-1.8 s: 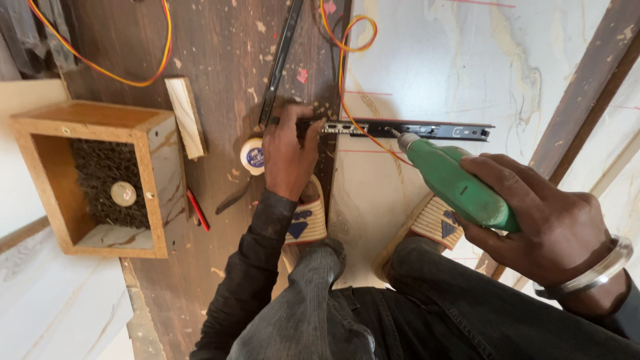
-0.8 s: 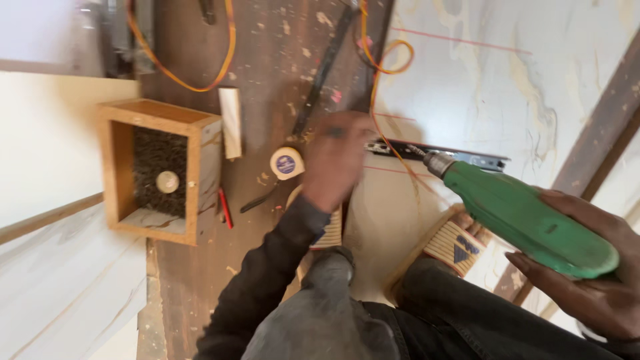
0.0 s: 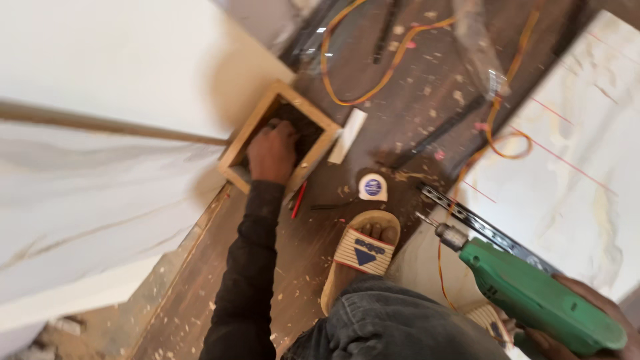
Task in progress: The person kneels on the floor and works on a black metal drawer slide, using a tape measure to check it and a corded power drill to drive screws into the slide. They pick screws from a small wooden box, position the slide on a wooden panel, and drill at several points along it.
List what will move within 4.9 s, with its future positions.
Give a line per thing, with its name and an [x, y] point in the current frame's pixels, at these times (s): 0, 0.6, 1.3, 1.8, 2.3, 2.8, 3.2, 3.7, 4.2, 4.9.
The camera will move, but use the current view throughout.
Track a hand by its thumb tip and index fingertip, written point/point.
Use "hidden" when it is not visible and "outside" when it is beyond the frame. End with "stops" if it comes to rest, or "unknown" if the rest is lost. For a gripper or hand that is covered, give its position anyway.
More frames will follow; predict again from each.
green corded power drill: [530, 295] [542, 303] [543, 325] [578, 336] [548, 309] [546, 308] [546, 308] [540, 300] [535, 294] [528, 291]
black metal drawer slide: [490, 232] [490, 232] [490, 232] [490, 232] [490, 232] [490, 232] [490, 232] [498, 242] stops
orange and red power cord: [492, 140] [492, 140] [492, 140] [506, 158] [506, 158] [506, 158] [506, 158] [506, 158] [516, 156] [536, 146]
small black screw: hidden hidden [456, 236] [486, 247] [487, 238] [486, 236] [485, 235] [491, 230] [492, 228] [485, 227]
left hand: [294, 135]/[289, 134] [357, 162]/[363, 142] [451, 229]/[460, 227] [470, 245]/[482, 242] [462, 252]/[476, 239] [456, 264]/[475, 240] [452, 265]/[474, 241] [453, 231]/[465, 212] stops
right hand: [531, 319]/[549, 275] [541, 339]/[577, 300] [529, 359]/[573, 327] outside/[602, 334] [530, 343]/[574, 305] [525, 341]/[570, 302] [528, 344]/[569, 302] [530, 341]/[562, 288] [527, 347]/[541, 283] [525, 349]/[516, 271]

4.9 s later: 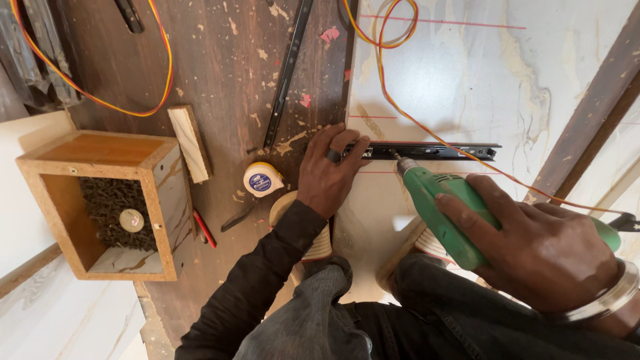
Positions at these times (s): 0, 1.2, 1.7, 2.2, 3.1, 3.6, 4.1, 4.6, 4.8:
green corded power drill: [455, 212] [454, 209] [513, 219] [553, 153] [547, 131] [553, 137] stops
black metal drawer slide: hidden hidden hidden hidden outside outside outside [341, 172] [356, 200]
black metal drawer slide: hidden hidden hidden hidden outside outside outside [347, 173] [362, 202]
clear plastic sleeve: hidden hidden hidden hidden outside outside outside [352, 179] [362, 209]
orange and red power cord: [380, 44] [380, 44] [402, 38] [390, 7] stops
left hand: [367, 160]/[365, 139] [348, 162]/[330, 132] [375, 175]/[353, 147] [334, 162]/[317, 137] outside outside outside [352, 144]/[338, 133] [375, 164]/[368, 147]
right hand: [473, 263]/[438, 191] [475, 253]/[456, 198] [507, 248]/[539, 209] [575, 172]/[547, 151] [521, 161]/[542, 148] [507, 171]/[525, 154] [509, 179]/[517, 174] [468, 178]/[481, 159] [385, 238]/[385, 172]

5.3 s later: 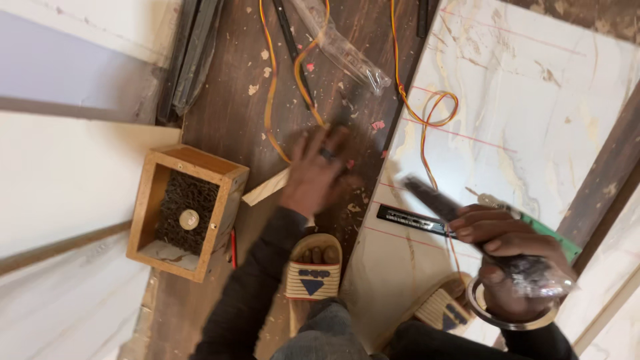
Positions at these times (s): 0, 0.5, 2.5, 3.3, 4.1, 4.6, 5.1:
black metal drawer slide: [480, 232] [398, 263] [593, 316] [521, 297] [458, 270] [405, 227] [444, 268]
black metal drawer slide: [478, 236] [404, 264] outside [562, 329] [492, 302] [426, 292] [426, 292]
thin black inner slide rail: [335, 135] [309, 128] stops
clear plastic sleeve: [485, 238] [474, 217] [436, 242] hidden [369, 130] [326, 139] [326, 139]
left hand: [359, 184]/[353, 147] [387, 242]/[386, 172] [335, 197]/[337, 185] [438, 307]/[406, 281] [369, 230]/[351, 205] [381, 256]/[369, 238] [420, 279]/[424, 264]
right hand: [485, 272]/[496, 246] [360, 268]/[373, 252] outside [627, 307]/[573, 291] [517, 261]/[486, 254] [486, 271]/[501, 264] [451, 262]/[441, 263]

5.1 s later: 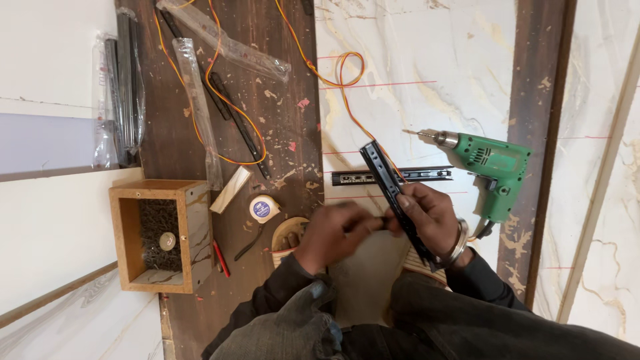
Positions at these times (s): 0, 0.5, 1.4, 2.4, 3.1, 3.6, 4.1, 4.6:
black metal drawer slide: [400, 205] [414, 182] [453, 188] [455, 187] [430, 188] [555, 161] [411, 198] [406, 213]
thin black inner slide rail: hidden hidden [332, 177] [327, 176] [303, 173] [233, 134] [193, 72] [193, 72]
left hand: [374, 220]/[374, 206] [288, 160]/[295, 142] [346, 184]/[336, 174] [321, 179]/[335, 172] [314, 180]/[331, 172] [225, 153]/[227, 142] [345, 178]/[332, 146] [366, 199]/[363, 180]
right hand: [404, 198]/[397, 202] [441, 201]/[440, 192] [474, 209]/[482, 177] [481, 207]/[485, 185] [425, 199]/[427, 171] [545, 189]/[550, 166] [437, 210]/[432, 201] [403, 227]/[402, 209]

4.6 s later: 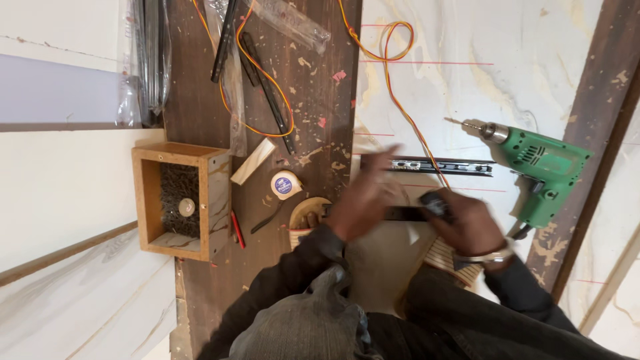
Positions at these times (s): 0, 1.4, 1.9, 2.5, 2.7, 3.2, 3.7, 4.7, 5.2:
black metal drawer slide: [435, 205] [479, 48] [444, 73] stops
small wooden block: [253, 162] [351, 85] [359, 57] [365, 53] [365, 51] [364, 54] [365, 49] [363, 57] [363, 55]
orange and red power cord: [385, 60] [308, 70] [306, 62] stops
left hand: [398, 187]/[397, 166] [348, 106]/[338, 91] [358, 64]/[354, 61] [365, 68]/[363, 60] [364, 67]/[363, 61] [362, 72]/[359, 66] [364, 66]/[361, 60] [361, 74]/[359, 66] [361, 72]/[359, 67]
right hand: [430, 220]/[431, 201] [481, 79]/[492, 31] [449, 90]/[439, 62] [438, 88]/[429, 62] [437, 89]/[436, 63] stops

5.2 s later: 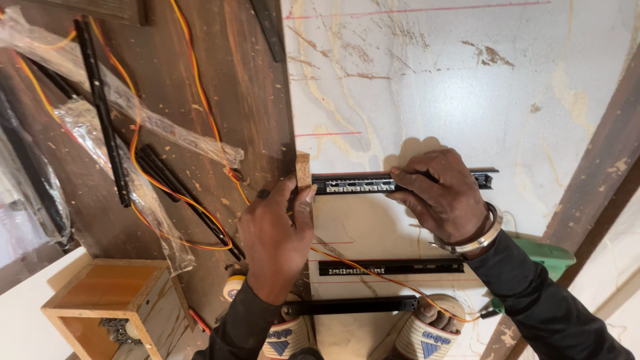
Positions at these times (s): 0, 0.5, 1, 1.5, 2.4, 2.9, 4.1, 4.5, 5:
black metal drawer slide: [403, 182] [403, 182] [402, 183] [402, 182] [395, 182] [395, 185] [383, 170] [379, 180] [387, 169]
small wooden block: [303, 173] [304, 173] [302, 172] [302, 172] [227, 162] stops
left hand: [303, 193]/[300, 179] [304, 192]/[302, 179] [306, 189]/[301, 179] [307, 191]/[297, 181] [345, 201]/[357, 187] [355, 196]/[377, 183] [360, 181]/[392, 167] [369, 182]/[394, 170] [375, 177]/[390, 170]
right hand: [395, 197]/[395, 172] [393, 198]/[395, 172] [393, 189]/[393, 175] [389, 193]/[392, 175] [393, 195]/[395, 173] [398, 189]/[395, 173] [374, 309]/[340, 257] outside [128, 334]/[132, 334]

